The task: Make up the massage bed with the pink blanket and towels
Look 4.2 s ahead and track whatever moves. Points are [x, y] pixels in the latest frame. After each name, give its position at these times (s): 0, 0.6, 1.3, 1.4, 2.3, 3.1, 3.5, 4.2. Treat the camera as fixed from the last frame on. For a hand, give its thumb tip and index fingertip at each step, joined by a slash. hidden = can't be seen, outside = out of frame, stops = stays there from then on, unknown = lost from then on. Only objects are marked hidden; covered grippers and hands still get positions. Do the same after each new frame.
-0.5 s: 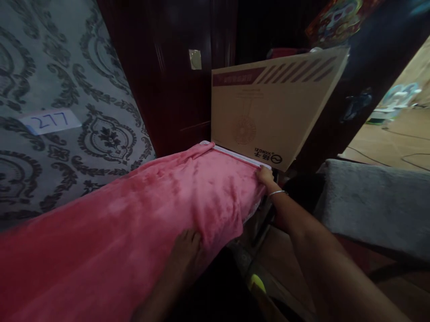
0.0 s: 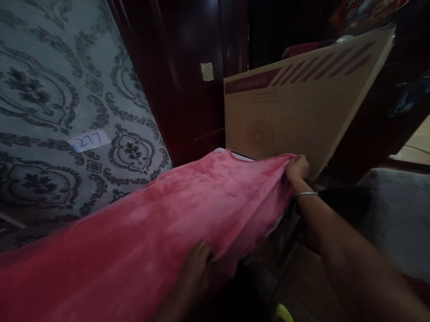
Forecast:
pink fleece blanket: [148, 246] [140, 250] [157, 214] [155, 215] [159, 218] [161, 225] [161, 225] [159, 220]
left hand: [210, 255]/[212, 263] [203, 239]/[208, 238] [175, 214]/[176, 204] [175, 216]/[177, 204] [176, 217]/[177, 202] [177, 215]/[177, 204] [176, 211]/[176, 204] [180, 209]/[178, 200]
right hand: [293, 160]/[293, 158] [278, 167]/[277, 163] [214, 158]/[213, 154] [212, 157]/[212, 151] [215, 154]/[215, 153] [221, 162]/[223, 159] [235, 167]/[236, 163] [271, 174]/[275, 175]

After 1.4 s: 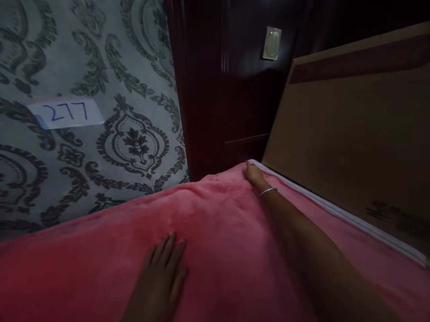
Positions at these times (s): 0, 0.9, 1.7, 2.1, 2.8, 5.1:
pink fleece blanket: [144, 261] [151, 268] [152, 276] [152, 276] [147, 289] [191, 275]
left hand: [178, 270]/[185, 243] [180, 274]/[186, 244] [181, 269]/[186, 243] [182, 262]/[184, 240] [190, 264]/[189, 236] [210, 290]/[217, 255]
right hand: [245, 170]/[246, 162] [250, 166]/[247, 164] [257, 180]/[258, 176] [282, 195]/[282, 187] [374, 238]/[375, 238] unknown

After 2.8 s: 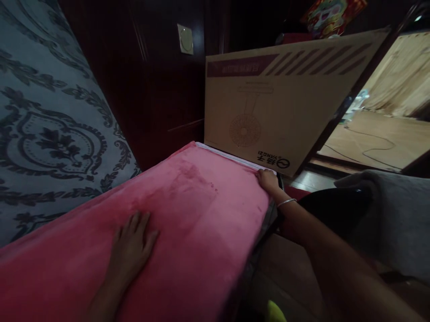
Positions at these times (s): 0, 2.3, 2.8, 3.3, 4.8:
pink fleece blanket: [121, 259] [158, 236] stops
grey plush towel: [396, 219] outside hidden hidden [197, 232]
left hand: [156, 231]/[151, 216] [174, 238]/[177, 219] [174, 236]/[175, 217] outside/[164, 187] outside/[130, 290]
right hand: [257, 174]/[260, 174] outside unknown

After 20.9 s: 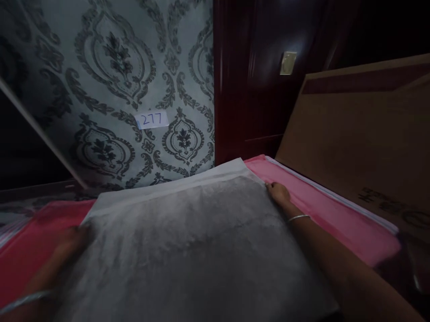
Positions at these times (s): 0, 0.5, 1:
grey plush towel: [191, 250] [188, 248] [190, 235]
right hand: [267, 184]/[269, 189] [247, 170]/[250, 173] [247, 172]/[249, 173]

